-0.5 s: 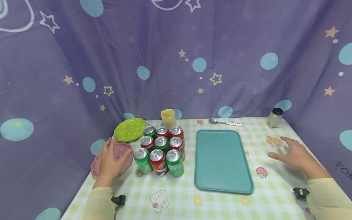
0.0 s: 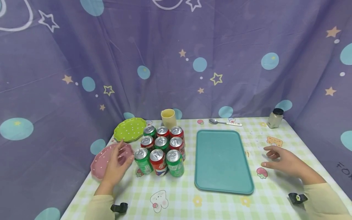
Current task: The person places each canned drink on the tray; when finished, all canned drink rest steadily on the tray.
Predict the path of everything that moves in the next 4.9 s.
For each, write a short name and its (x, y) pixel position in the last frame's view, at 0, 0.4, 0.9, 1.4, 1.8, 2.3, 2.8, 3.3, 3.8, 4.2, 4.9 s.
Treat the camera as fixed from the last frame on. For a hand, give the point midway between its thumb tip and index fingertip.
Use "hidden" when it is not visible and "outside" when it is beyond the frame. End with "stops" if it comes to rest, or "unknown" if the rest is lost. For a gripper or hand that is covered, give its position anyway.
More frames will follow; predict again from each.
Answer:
green soda can: (144, 161) (144, 161) (144, 161) (144, 161) (144, 161) (140, 160) (132, 152) (146, 140) (180, 138) (204, 141) (225, 141)
left hand: (124, 148) (130, 152) (134, 155) (140, 160) (140, 158) (136, 157) (128, 149) (141, 137) (176, 137) (201, 139) (222, 137)
right hand: (258, 157) (250, 166) (248, 173) stops

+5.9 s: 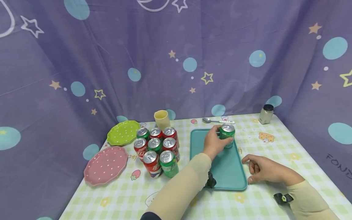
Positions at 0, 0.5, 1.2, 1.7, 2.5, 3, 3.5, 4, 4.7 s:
left hand: (224, 132) (224, 132) (218, 134) (202, 145) (138, 148) (144, 154) (149, 161) (150, 162) (144, 158)

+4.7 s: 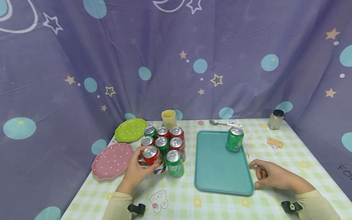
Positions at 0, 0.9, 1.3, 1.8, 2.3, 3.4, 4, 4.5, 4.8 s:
red and blue cola can: (154, 160) (163, 140) (185, 135) (206, 140) (213, 140) (219, 137) stops
left hand: (150, 156) (158, 136) (181, 131) (203, 135) (210, 135) (215, 132) stops

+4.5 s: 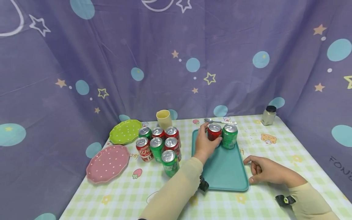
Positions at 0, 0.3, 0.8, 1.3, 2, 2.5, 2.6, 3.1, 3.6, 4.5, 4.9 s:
green soda can: (171, 163) (171, 163) (171, 163) (171, 163) (170, 164) (171, 164) (170, 164) (170, 164) (168, 159) (186, 141) (196, 138)
left hand: (211, 129) (210, 129) (194, 137) (170, 152) (167, 162) (168, 162) (168, 162) (167, 162) (164, 157) (182, 139) (192, 135)

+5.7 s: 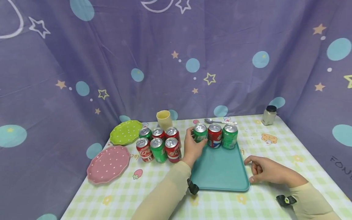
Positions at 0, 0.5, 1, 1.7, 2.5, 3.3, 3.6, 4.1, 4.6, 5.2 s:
left hand: (197, 133) (197, 133) (196, 133) (195, 127) (153, 133) (136, 146) (138, 148) (141, 150) (141, 150) (136, 148)

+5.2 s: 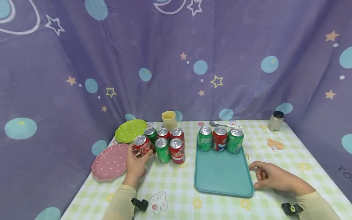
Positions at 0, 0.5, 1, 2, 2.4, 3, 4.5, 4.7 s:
red cola can: (143, 147) (139, 142) (151, 138) (199, 143) (214, 146) (231, 152) (239, 152) (239, 152)
left hand: (141, 147) (136, 142) (149, 138) (196, 143) (212, 145) (228, 150) (235, 151) (235, 151)

